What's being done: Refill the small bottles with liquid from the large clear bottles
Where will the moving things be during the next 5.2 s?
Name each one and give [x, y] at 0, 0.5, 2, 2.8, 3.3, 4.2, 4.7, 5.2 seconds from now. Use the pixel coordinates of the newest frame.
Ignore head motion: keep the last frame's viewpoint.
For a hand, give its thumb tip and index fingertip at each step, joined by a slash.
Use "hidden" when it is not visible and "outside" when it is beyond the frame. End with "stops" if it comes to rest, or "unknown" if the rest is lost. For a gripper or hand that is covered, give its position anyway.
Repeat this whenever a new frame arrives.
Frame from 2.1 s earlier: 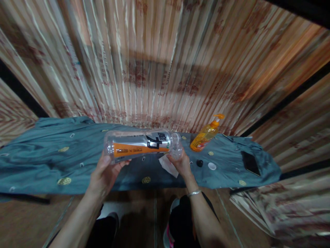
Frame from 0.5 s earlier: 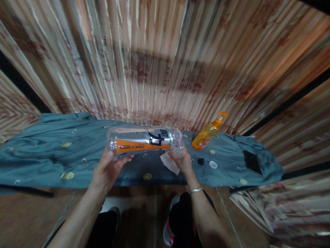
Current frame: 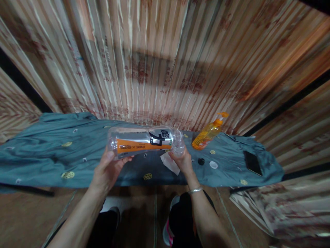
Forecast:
large clear bottle with silver and orange label: [141, 141] [141, 140] [140, 142] [139, 140] [140, 139] [138, 135] stops
left hand: [116, 150]/[122, 140] [116, 151]/[121, 135] [116, 152]/[122, 140] [114, 147]/[121, 135] [115, 146]/[123, 141] [113, 140]/[121, 134] [112, 141]/[118, 136] [113, 143]/[118, 141]

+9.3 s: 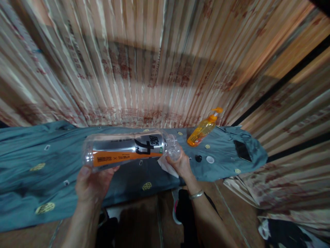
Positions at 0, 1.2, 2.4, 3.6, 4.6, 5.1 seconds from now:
left hand: [89, 166]/[96, 152] [90, 166]/[100, 144] [92, 166]/[100, 143] [91, 167]/[100, 148] [90, 167]/[98, 143] [91, 164]/[99, 145]

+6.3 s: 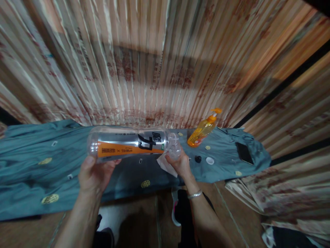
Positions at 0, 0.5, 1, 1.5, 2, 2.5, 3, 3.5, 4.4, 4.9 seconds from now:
left hand: [96, 153]/[100, 140] [93, 155]/[98, 137] [93, 156]/[99, 141] [95, 158]/[100, 148] [94, 156]/[99, 144] [90, 156]/[99, 142] [94, 155]/[100, 146] [95, 154]/[100, 142] stops

